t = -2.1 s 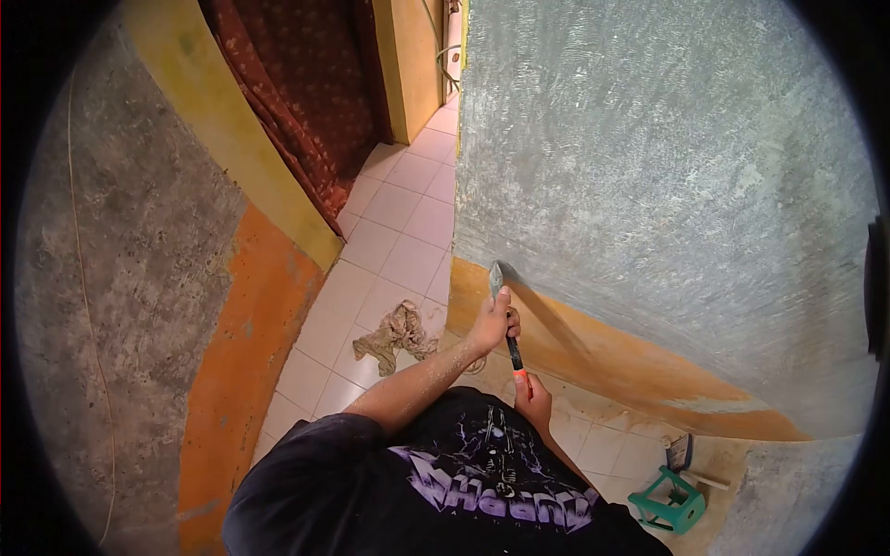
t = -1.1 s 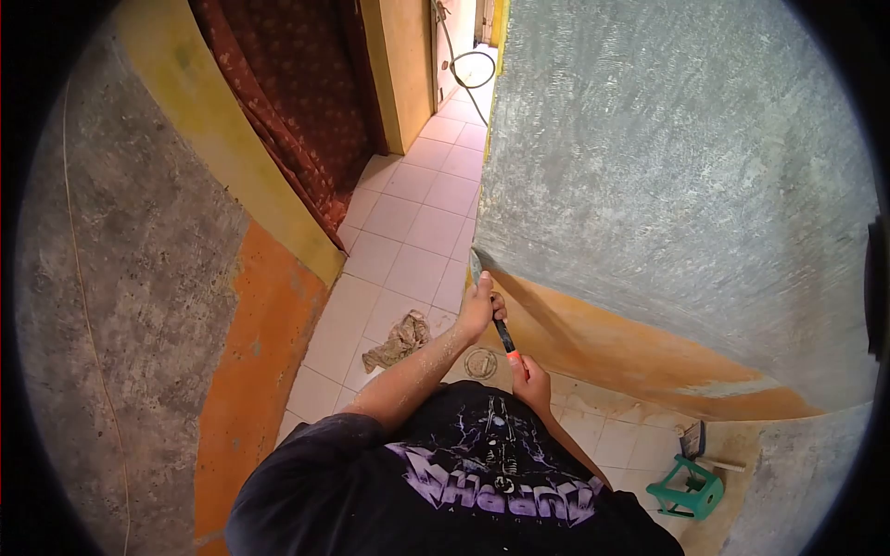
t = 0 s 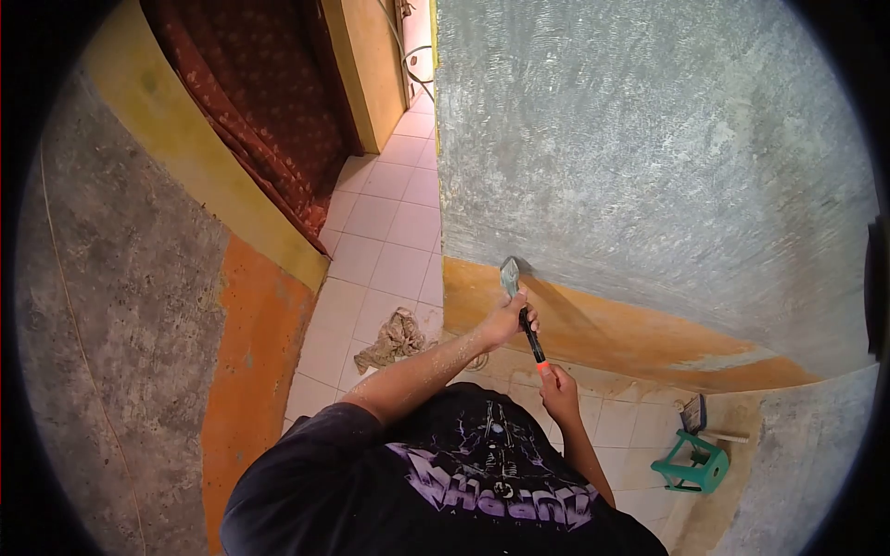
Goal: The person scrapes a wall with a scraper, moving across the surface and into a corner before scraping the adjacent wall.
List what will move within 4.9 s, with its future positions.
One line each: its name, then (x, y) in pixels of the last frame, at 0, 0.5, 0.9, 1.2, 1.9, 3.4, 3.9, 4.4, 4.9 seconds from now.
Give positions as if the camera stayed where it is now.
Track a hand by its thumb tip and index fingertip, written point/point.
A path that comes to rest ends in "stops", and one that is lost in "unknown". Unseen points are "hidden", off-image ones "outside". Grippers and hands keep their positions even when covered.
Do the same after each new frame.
scraper with black and orange handle: (527, 327) (523, 324) (467, 300) (460, 309) (571, 408) (747, 442) (786, 433) (797, 408) (799, 397)
left hand: (524, 289)/(525, 305) (517, 285)/(518, 300) (448, 256)/(456, 270) (441, 269)/(448, 284) (577, 368)/(572, 382) (761, 420)/(755, 427) (800, 412)/(794, 426) (810, 390)/(806, 398) (810, 379)/(805, 387)
right hand: (544, 369)/(538, 373) (540, 366)/(538, 368) (490, 334)/(493, 337) (484, 344)/(488, 353) (569, 447)/(571, 438) (737, 468)/(735, 464) (777, 451)/(772, 447) (788, 422)/(784, 418) (792, 411)/(786, 410)

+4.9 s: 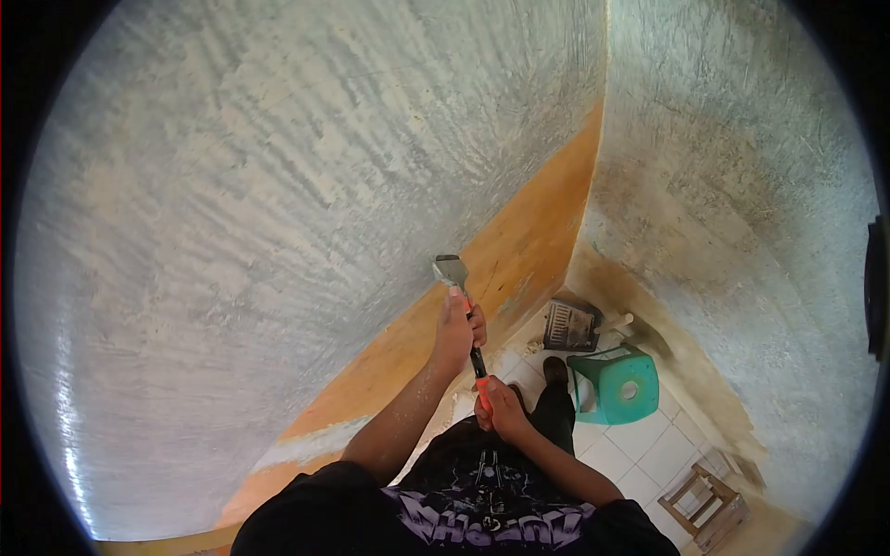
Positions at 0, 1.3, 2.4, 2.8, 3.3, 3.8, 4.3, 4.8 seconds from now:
scraper with black and orange handle: (473, 343) (487, 319) (548, 260) (565, 239) (580, 221) (604, 192) (611, 191) (556, 264)
left hand: (452, 287)/(471, 304) (477, 253)/(489, 276) (536, 194)/(546, 218) (557, 172)/(564, 198) (572, 156)/(581, 180) (599, 130)/(606, 155) (604, 130)/(608, 153) (535, 208)/(550, 224)
right hand: (491, 382)/(474, 393) (498, 358)/(477, 372) (558, 302)/(536, 320) (577, 279)/(555, 298) (592, 261)/(569, 278) (616, 228)/(592, 244) (623, 226)/(600, 241) (574, 320)/(568, 311)

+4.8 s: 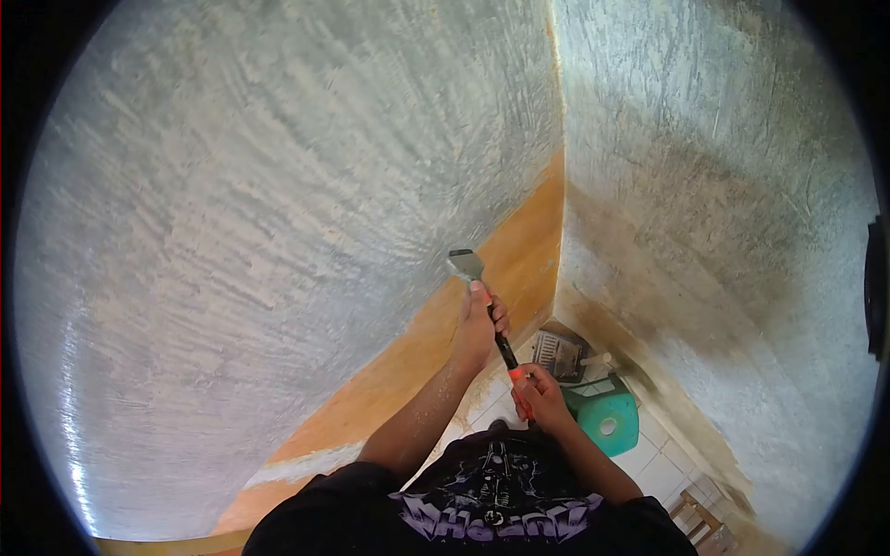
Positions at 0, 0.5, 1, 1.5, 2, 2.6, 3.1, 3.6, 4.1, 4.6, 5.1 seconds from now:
scraper with black and orange handle: (498, 332) (445, 376) (450, 369) (451, 364) (456, 355) (480, 333) (491, 326) (503, 317) stops
left hand: (474, 282)/(491, 296) (420, 330)/(440, 340) (429, 317)/(446, 327) (434, 312)/(447, 324) (444, 303)/(456, 319) (468, 276)/(483, 293) (480, 268)/(492, 287) (488, 259)/(504, 276) (480, 272)/(497, 287) (479, 276)/(496, 290) (481, 270)/(500, 284)
right hand: (517, 383)/(514, 371) (464, 422)/(464, 405) (466, 412)/(466, 395) (465, 410)/(464, 394) (468, 404)/(466, 386) (493, 381)/(480, 371) (504, 373)/(491, 365) (516, 365)/(501, 360) (518, 370)/(507, 363) (522, 367)/(513, 360) (524, 362)/(516, 355)

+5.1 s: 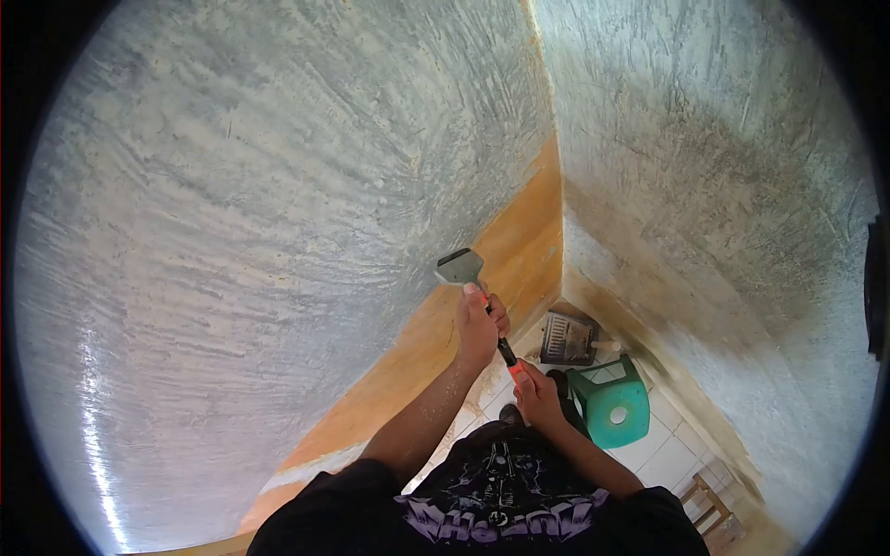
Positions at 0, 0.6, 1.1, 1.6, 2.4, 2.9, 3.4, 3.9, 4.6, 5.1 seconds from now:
scraper with black and orange handle: (499, 335) (500, 334) (505, 331) (509, 316) (504, 327) (515, 318) (514, 320) (518, 321) (516, 321) (521, 310)
left hand: (466, 283)/(489, 295) (466, 283)/(489, 294) (471, 281)/(494, 292) (481, 260)/(501, 275) (477, 272)/(494, 287) (490, 259)/(506, 274) (485, 264)/(505, 276) (507, 262)/(513, 270) (506, 255)/(516, 267) (515, 239)/(522, 253)
right hand: (520, 373)/(513, 362) (522, 371)/(515, 361) (527, 371)/(516, 367) (527, 359)/(516, 348) (527, 366)/(511, 369) (537, 356)/(520, 351) (533, 362)/(518, 364) (538, 359)/(519, 380) (533, 357)/(513, 381) (538, 348)/(515, 371)

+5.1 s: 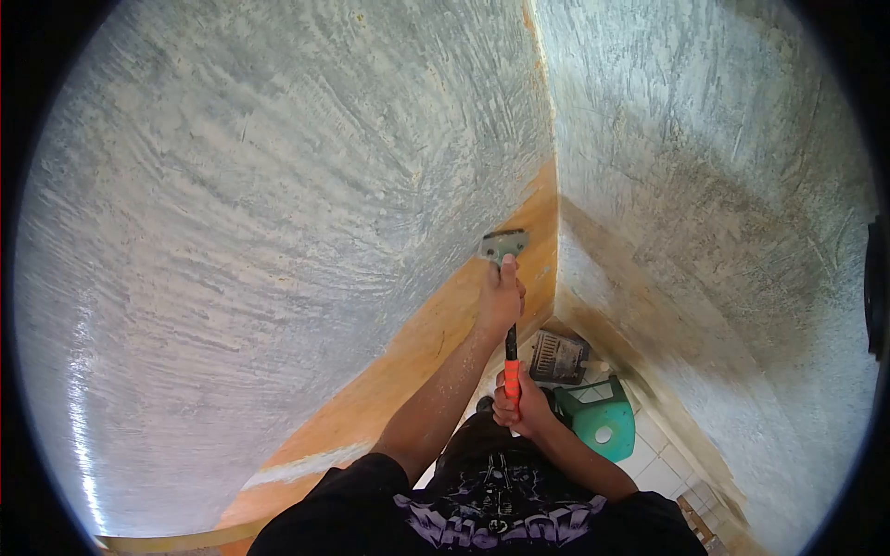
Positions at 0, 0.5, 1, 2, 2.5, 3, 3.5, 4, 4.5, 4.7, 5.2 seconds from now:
scraper with black and orange handle: (510, 325) (508, 330) (508, 332) (513, 324) (513, 327) (520, 317) (520, 317) (518, 320) (520, 318) (524, 315) (527, 307)
left hand: (508, 257)/(515, 270) (506, 260)/(512, 274) (505, 262)/(514, 278) (514, 253)/(518, 268) (512, 257)/(518, 272) (520, 245)/(523, 260) (518, 243)/(524, 261) (518, 250)/(527, 269) (520, 250)/(523, 266) (521, 245)/(529, 269) (526, 237)/(535, 267)
right hand: (525, 363)/(501, 384) (524, 366)/(501, 387) (523, 369)/(500, 391) (527, 360)/(504, 382) (527, 363)/(506, 386) (534, 353)/(510, 374) (535, 352)/(510, 374) (533, 357)/(510, 379) (535, 355)/(512, 377) (540, 351)/(517, 373) (542, 344)/(517, 366)

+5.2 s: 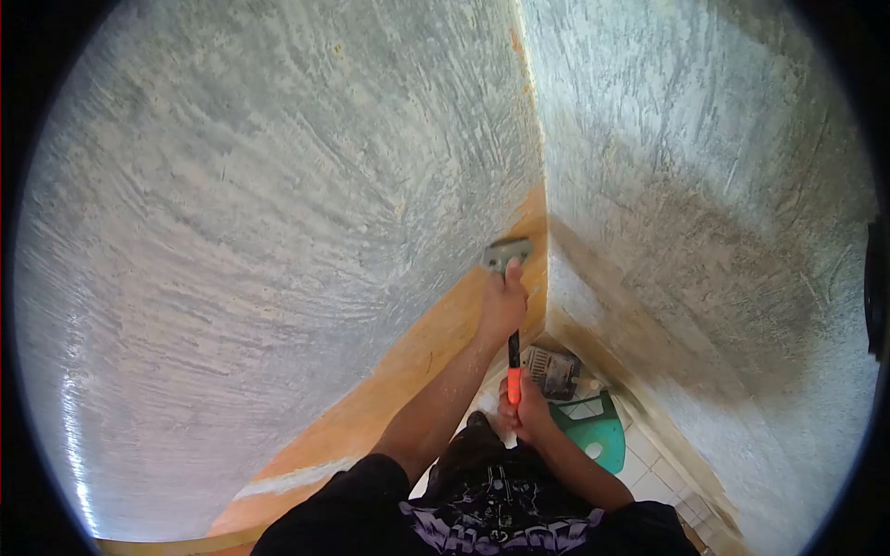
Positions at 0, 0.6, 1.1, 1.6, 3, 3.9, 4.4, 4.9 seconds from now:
left hand: (513, 263)/(522, 292) (519, 254)/(526, 277) (511, 269)/(521, 294) (521, 257)/(523, 274) (526, 255)/(530, 273) stops

